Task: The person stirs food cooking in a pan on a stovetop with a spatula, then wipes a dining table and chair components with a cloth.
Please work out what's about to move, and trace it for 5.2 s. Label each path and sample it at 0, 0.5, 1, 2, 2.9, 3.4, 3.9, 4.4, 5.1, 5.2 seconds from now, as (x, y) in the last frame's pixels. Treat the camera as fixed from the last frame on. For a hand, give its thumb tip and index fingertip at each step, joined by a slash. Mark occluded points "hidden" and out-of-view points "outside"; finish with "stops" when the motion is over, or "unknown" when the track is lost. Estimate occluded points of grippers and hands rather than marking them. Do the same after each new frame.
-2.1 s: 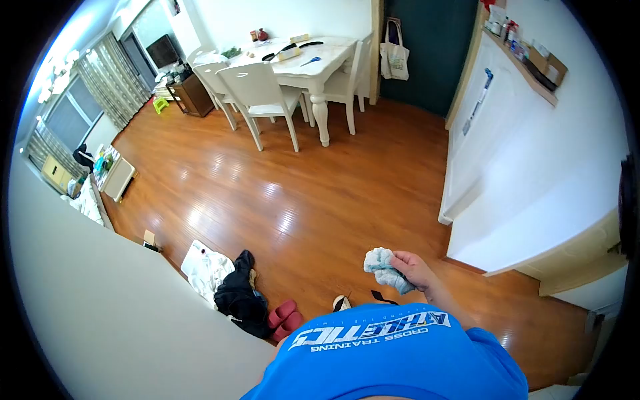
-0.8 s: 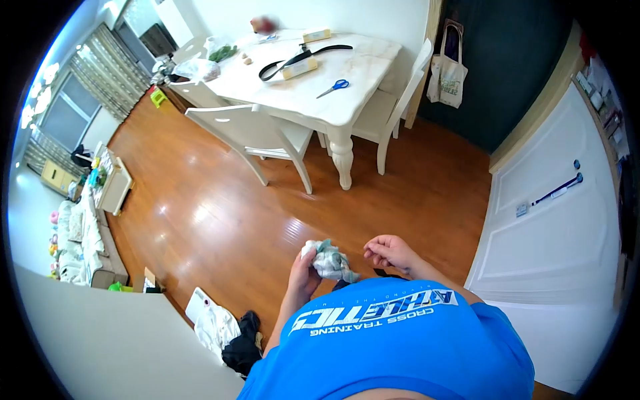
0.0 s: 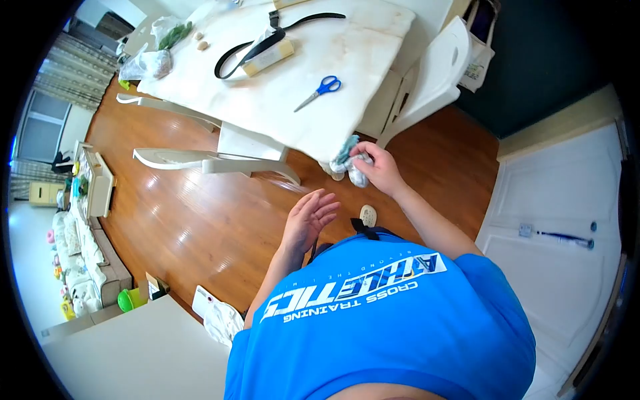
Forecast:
white and teal cleaning cloth: (351, 161) (330, 105) (330, 96) (358, 39) (372, 5) (338, 35) (326, 72) (351, 28) (382, 20) (383, 24)
blue-handled scissors: (320, 91) (320, 91) (312, 86) (289, 71) stops
left hand: (314, 195)/(324, 189) (290, 151)/(297, 150) (313, 110)/(314, 101) (293, 96)/(295, 83) stops
right hand: (355, 161)/(353, 153) (332, 120)/(329, 108) (340, 99)/(338, 90) (362, 43)/(363, 39) (367, 9)/(367, 5) (331, 44)/(327, 37) (322, 86)/(314, 81) (351, 35)/(350, 29) (377, 28)/(377, 23) (374, 32)/(375, 28)

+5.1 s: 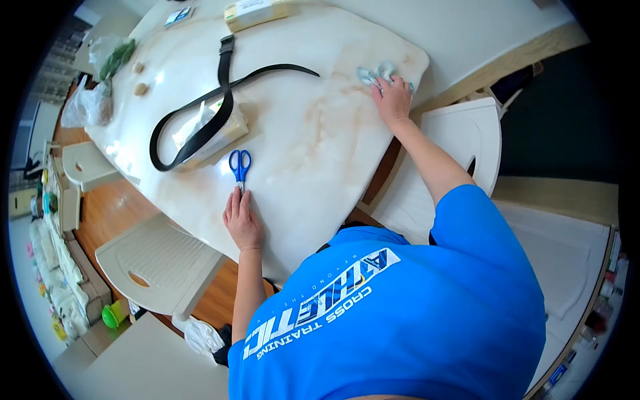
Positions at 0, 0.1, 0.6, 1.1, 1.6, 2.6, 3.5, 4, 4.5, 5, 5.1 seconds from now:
white and teal cleaning cloth: (381, 77) (381, 87) (396, 67) (302, 88) (284, 160) (260, 147) (214, 187) (280, 117) (278, 213) (274, 183) (275, 225)
blue-handled scissors: (240, 173) (241, 173) (241, 172) (241, 172) (239, 171) (245, 193) (272, 241) (269, 233) (229, 203) stops
left hand: (248, 209)/(248, 192) (248, 209)/(249, 191) (248, 208)/(248, 190) (246, 209)/(247, 191) (245, 209)/(245, 191) (245, 217)/(240, 212) (269, 266)/(265, 257) (265, 258)/(261, 249) (233, 227)/(228, 223) stops
right hand: (371, 90)/(373, 80) (366, 98)/(368, 90) (396, 74)/(397, 68) (290, 104)/(286, 98) (289, 178)/(276, 169) (257, 160)/(247, 152) (222, 209)/(212, 205) (287, 127)/(284, 121) (296, 227)/(287, 221) (284, 201)/(273, 195) (285, 241)/(275, 241)

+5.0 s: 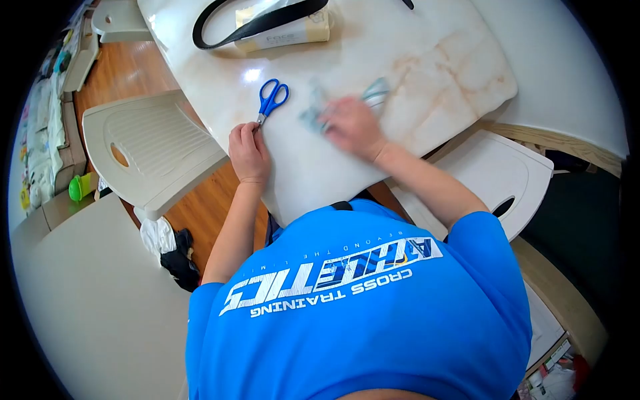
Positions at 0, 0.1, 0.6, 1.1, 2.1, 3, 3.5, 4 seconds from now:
white and teal cleaning cloth: (332, 108) (309, 151) (354, 148) (346, 108) (361, 80) (330, 143) (268, 206) (270, 212)
left hand: (258, 131)/(256, 125) (258, 131)/(256, 124) (258, 131)/(255, 126) (258, 130)/(255, 126) (257, 130)/(255, 125) (228, 228)/(219, 223) (241, 282)/(240, 280) (253, 289)/(253, 288)
right hand: (332, 132)/(324, 120) (310, 174)/(300, 169) (360, 169)/(342, 156) (350, 125)/(337, 111) (367, 95)/(366, 83) (332, 158)/(338, 150) (272, 217)/(273, 213) (278, 221)/(274, 218)

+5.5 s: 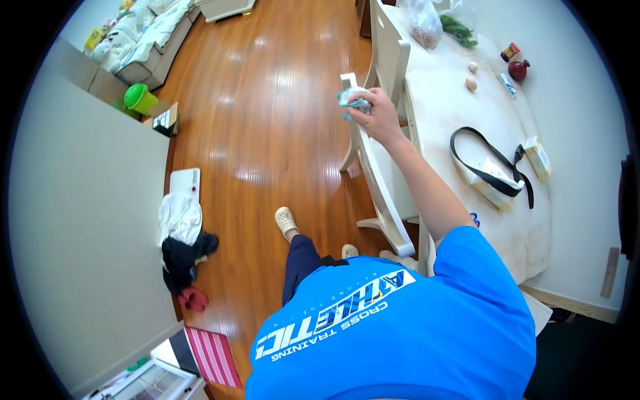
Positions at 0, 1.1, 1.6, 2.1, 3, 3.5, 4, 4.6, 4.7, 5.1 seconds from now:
white and teal cleaning cloth: (354, 101) (405, 27) outside outside outside outside outside outside outside outside
left hand: (277, 311)/(275, 312) (205, 183)/(204, 185) (212, 125)/(211, 127) (213, 64)/(212, 66) (291, 10)/(289, 12) outside outside outside outside outside
right hand: (350, 112)/(351, 101) (398, 27)/(404, 24) outside outside outside outside outside outside outside outside

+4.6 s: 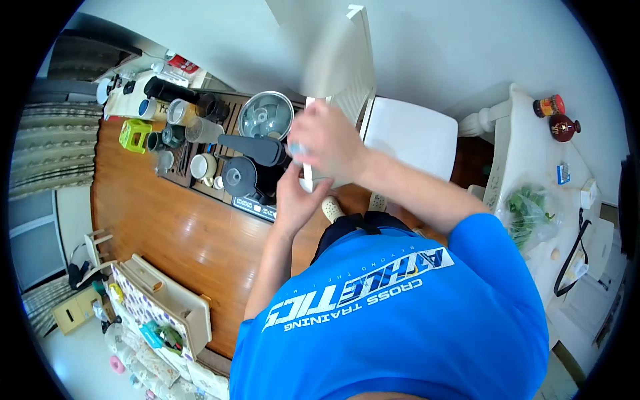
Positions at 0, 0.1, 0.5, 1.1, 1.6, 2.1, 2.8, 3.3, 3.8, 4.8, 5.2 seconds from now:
white and teal cleaning cloth: (297, 150) (304, 149) (308, 78) (342, 15) (357, 1) (327, 44) (322, 59) (309, 104) (326, 56) (364, 41) (364, 43)
left hand: (328, 181)/(314, 163) (326, 178)/(315, 157) (327, 163)/(311, 131) (318, 138)/(303, 109) (316, 138)/(304, 108) (316, 138)/(304, 108) (319, 137)/(306, 109) (317, 138)/(306, 110) (317, 138)/(305, 110) (327, 99)/(308, 80) (321, 102)/(303, 83)
right hand: (296, 141)/(298, 131) (298, 147)/(300, 135) (305, 78)/(308, 71) (337, 21)/(341, 16) (350, 4)/(354, 3) (326, 49)/(327, 40) (315, 64)/(317, 54) (307, 104)/(307, 94) (325, 49)/(327, 39) (366, 33)/(360, 39) (367, 37)/(361, 43)

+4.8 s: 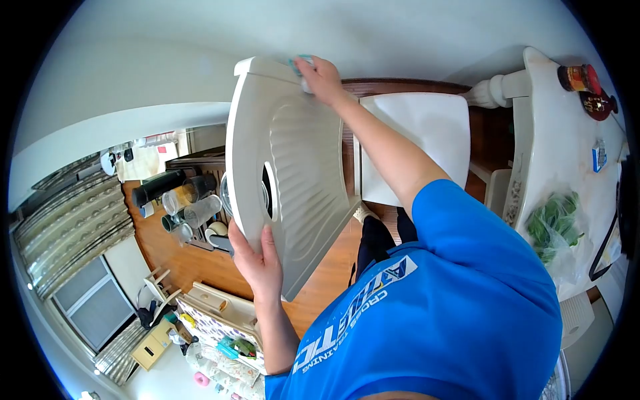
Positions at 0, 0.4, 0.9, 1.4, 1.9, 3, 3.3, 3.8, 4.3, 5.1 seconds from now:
white and teal cleaning cloth: (302, 70) (304, 70) (349, 90) (348, 99) (344, 104) (308, 104) (273, 110) (285, 109) (277, 131) (284, 164)
right hand: (297, 61)/(297, 67) (303, 64)/(302, 68) (349, 89)/(353, 92) (345, 99)/(349, 95) (341, 103)/(345, 98) (302, 114)/(311, 103) (278, 121)/(287, 108) (286, 124)/(293, 111) (278, 139)/(280, 125) (280, 168)/(288, 153)

